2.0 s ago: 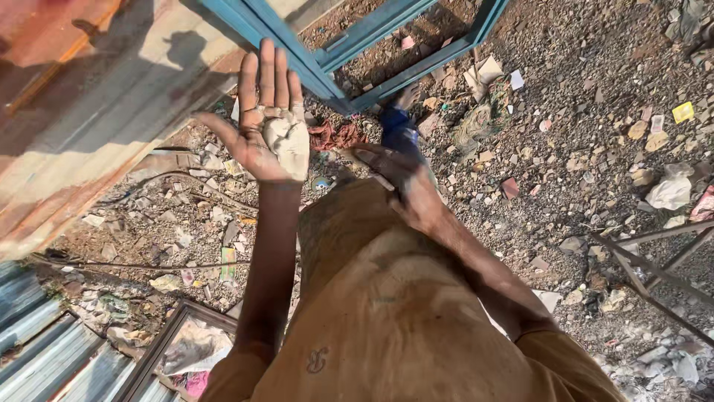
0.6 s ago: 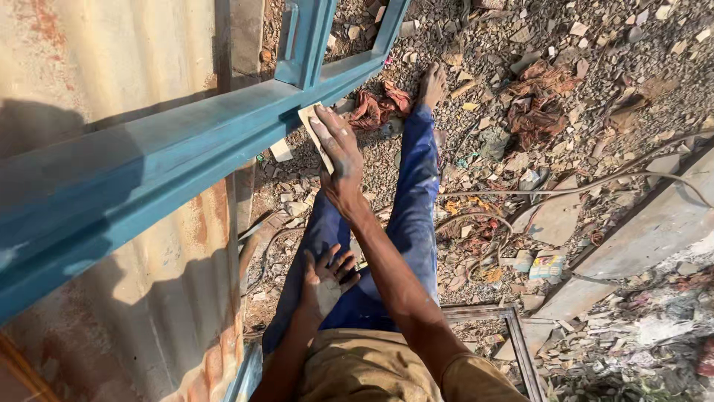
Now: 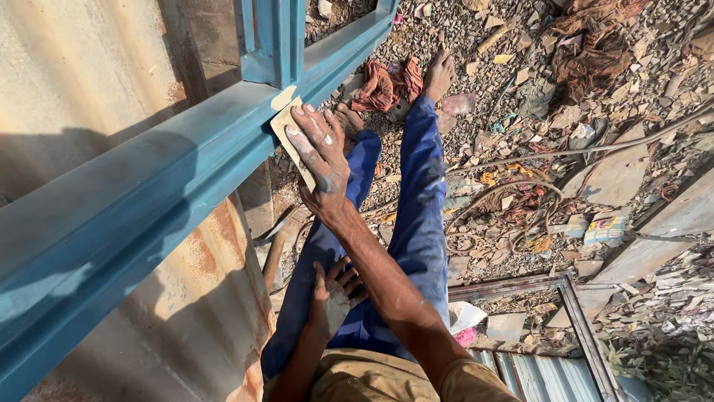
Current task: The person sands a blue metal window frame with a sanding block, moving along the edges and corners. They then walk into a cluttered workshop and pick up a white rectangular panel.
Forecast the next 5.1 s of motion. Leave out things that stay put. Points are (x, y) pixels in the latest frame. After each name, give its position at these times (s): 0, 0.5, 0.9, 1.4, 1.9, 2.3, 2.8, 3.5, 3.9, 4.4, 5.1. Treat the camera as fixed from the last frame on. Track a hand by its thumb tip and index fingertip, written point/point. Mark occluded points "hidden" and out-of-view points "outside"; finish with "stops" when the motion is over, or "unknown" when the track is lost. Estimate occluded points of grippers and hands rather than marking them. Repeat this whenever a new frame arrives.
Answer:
flat rectangular putty spreader: (293, 140) (275, 147) (301, 147) (296, 143) (340, 103) (277, 138) (375, 100) (258, 132) (342, 234) (284, 162) (399, 249)
lump of beige putty: (335, 309) (324, 315) (319, 314) (317, 314) (321, 310) (327, 309) (352, 303) (329, 259) (313, 229) (307, 261) (331, 227)
left hand: (314, 261)/(350, 252) (303, 267)/(339, 259) (296, 267)/(335, 259) (293, 268)/(332, 259) (296, 263)/(336, 253) (300, 255)/(346, 246) (321, 250)/(362, 235) (338, 258)/(378, 235) (262, 193)/(314, 152) (250, 237)/(285, 201) (265, 237)/(280, 169)
right hand: (288, 149)/(288, 125) (273, 169)/(277, 145) (287, 153)/(296, 131) (292, 146)/(295, 124) (347, 130)/(345, 86) (292, 177)/(281, 121) (376, 94)/(370, 87) (271, 146)/(266, 150) (358, 252)/(340, 225) (330, 135)/(297, 150) (405, 254)/(382, 250)

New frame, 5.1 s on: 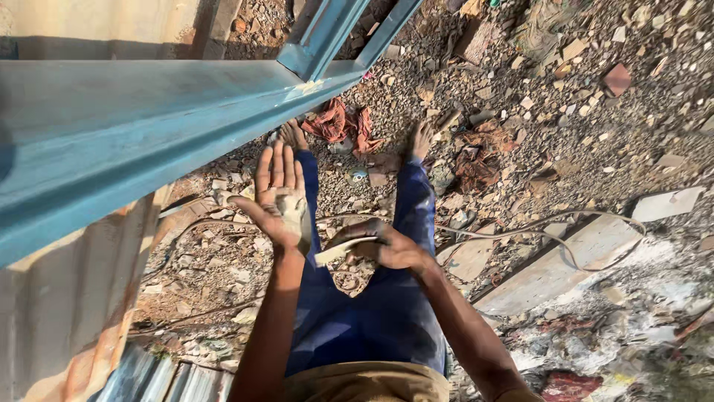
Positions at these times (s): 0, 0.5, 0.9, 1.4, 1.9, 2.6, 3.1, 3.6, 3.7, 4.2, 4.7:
flat rectangular putty spreader: (344, 249) (335, 109) (329, 171) (327, 83) (341, 95) (388, 144) (397, 114) (344, 74) (349, 84) (345, 95) (363, 61)
lump of beige putty: (292, 212) hidden hidden hidden hidden (354, 190) (349, 186) (356, 190) stops
left hand: (228, 199)/(264, 145) (359, 171)/(384, 162) (353, 155)/(376, 148) (356, 158)/(383, 153) (350, 155)/(375, 149) (309, 173)/(335, 142) (314, 167)/(353, 141) (318, 161)/(353, 140) stops
right hand: (347, 254)/(329, 246) (332, 114)/(329, 104) (322, 161)/(328, 165) (317, 94)/(320, 89) (317, 104)/(335, 91) (391, 154)/(380, 134) (369, 120)/(385, 97) (331, 99)/(330, 93) (331, 97)/(327, 94) (335, 112)/(330, 112) (340, 60)/(341, 64)

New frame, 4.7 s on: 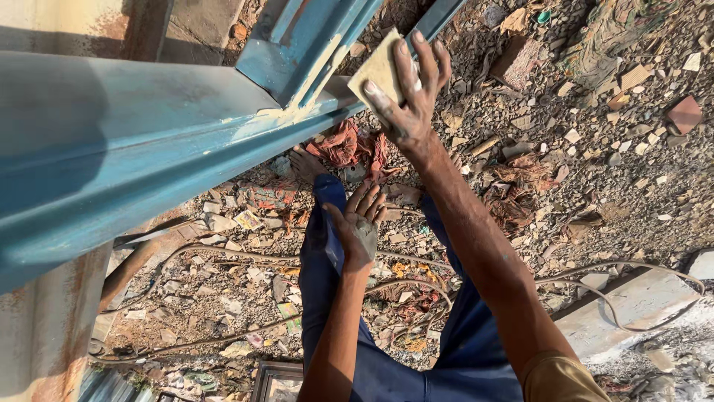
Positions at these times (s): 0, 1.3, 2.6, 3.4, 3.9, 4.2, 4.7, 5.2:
flat rectangular putty spreader: (379, 75) (341, 122) (329, 98) (329, 116) (341, 89) (375, 99) (375, 56) (365, 257)
lump of beige putty: (366, 236) (368, 237) (370, 236) (371, 234) (372, 233) (373, 235) (370, 255) (344, 283)
left hand: (322, 198)/(367, 175) (324, 196)/(370, 173) (329, 195)/(372, 174) (330, 194)/(371, 175) (331, 192)/(374, 171) (332, 191)/(375, 170) (328, 211)/(372, 196) (282, 236)/(349, 200)
right hand: (349, 74)/(347, 77) (330, 138)/(319, 140) (319, 117)/(295, 120) (323, 137)/(302, 132) (335, 115)/(318, 114) (351, 120)/(347, 112) (384, 83)/(376, 81) (389, 279)/(366, 252)

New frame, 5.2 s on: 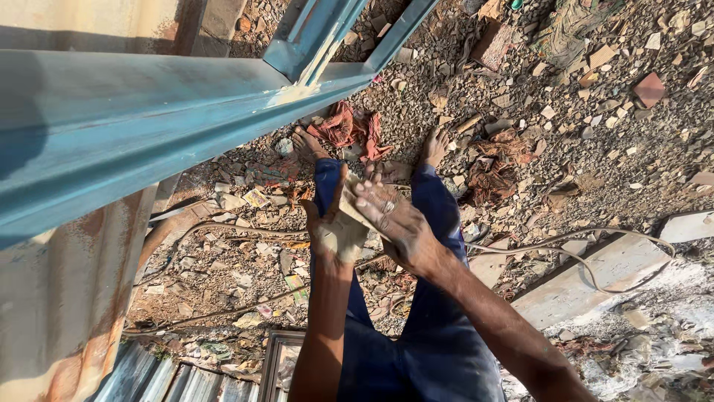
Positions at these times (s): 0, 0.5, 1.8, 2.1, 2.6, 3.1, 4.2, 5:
flat rectangular putty spreader: (359, 207) (373, 178) (311, 168) (359, 203) (328, 96) (353, 229) (364, 104) (360, 106)
lump of beige putty: (344, 234) (254, 244) (270, 257) (273, 213) (267, 250) (316, 222) hidden hidden
left hand: (292, 197)/(346, 167) (173, 230)/(204, 177) (217, 231)/(253, 191) (200, 186)/(244, 137) (204, 227)/(244, 188) (264, 206)/(320, 154) (350, 138)/(368, 132) (349, 130)/(376, 124)
right hand: (379, 225)/(360, 200) (382, 187)/(371, 175) (323, 176)/(308, 170) (358, 222)/(339, 205) (316, 108)/(289, 96) (366, 244)/(340, 220) (339, 118)/(338, 115) (321, 29)/(326, 30)

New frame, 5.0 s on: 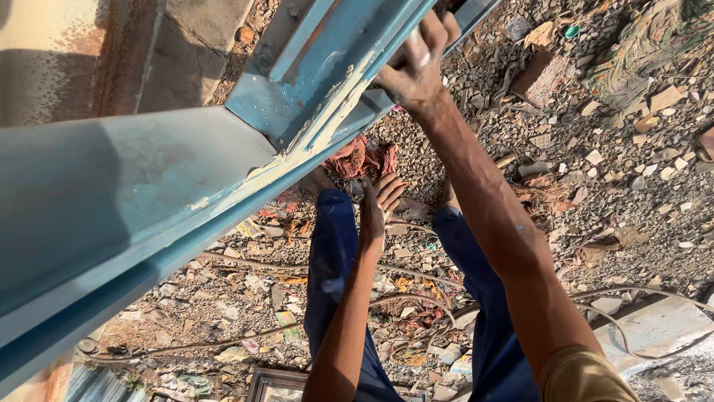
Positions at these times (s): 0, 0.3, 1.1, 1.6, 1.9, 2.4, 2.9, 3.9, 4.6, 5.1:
flat rectangular putty spreader: (381, 156) (379, 157) (372, 126) (390, 137) (368, 115) (501, 61) (405, 139) (411, 149) (329, 179) (341, 153)
lump of beige putty: hidden hidden hidden hidden hidden hidden (347, 285) (294, 309) (289, 314) (290, 319)
left hand: (361, 172)/(395, 163) (356, 169)/(388, 164) (355, 172)/(387, 165) (354, 169)/(388, 165) (352, 168)/(387, 162) (355, 193)/(390, 184) (295, 236)/(351, 205) (238, 260)/(289, 223) (235, 266)/(287, 235) (241, 267)/(293, 241)
right hand: (336, 48)/(342, 51) (370, 177)/(362, 179) (361, 157)/(341, 149) (379, 166)/(367, 149) (370, 160)/(353, 141) (510, 88)/(490, 87) (416, 178)/(417, 159) (402, 170)/(397, 152) (327, 204)/(299, 198) (347, 183)/(315, 159)

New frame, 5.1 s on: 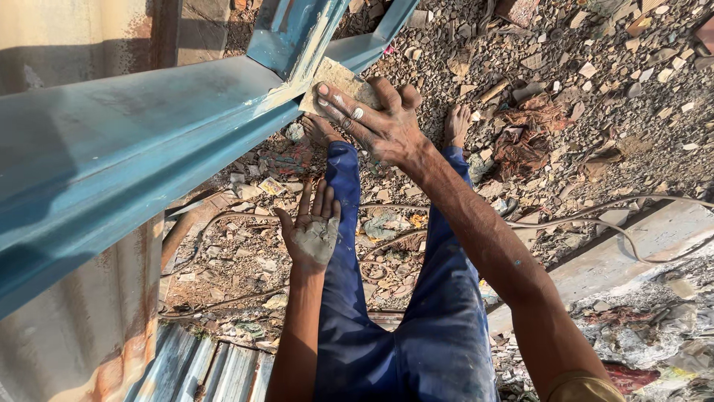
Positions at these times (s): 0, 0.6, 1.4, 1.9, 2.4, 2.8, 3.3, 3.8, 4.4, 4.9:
flat rectangular putty spreader: (335, 92) (427, 194) (660, 152) (677, 20) outside hidden hidden hidden hidden hidden
lump of beige putty: (317, 240) (408, 228) (586, 135) outside outside hidden hidden hidden hidden hidden
left hand: (272, 203)/(309, 177) (389, 212)/(395, 146) (581, 64)/(561, 12) outside unknown
right hand: (344, 117)/(315, 99) (433, 208)/(422, 192) (672, 202)/(685, 145) (704, 84)/outside outside unknown

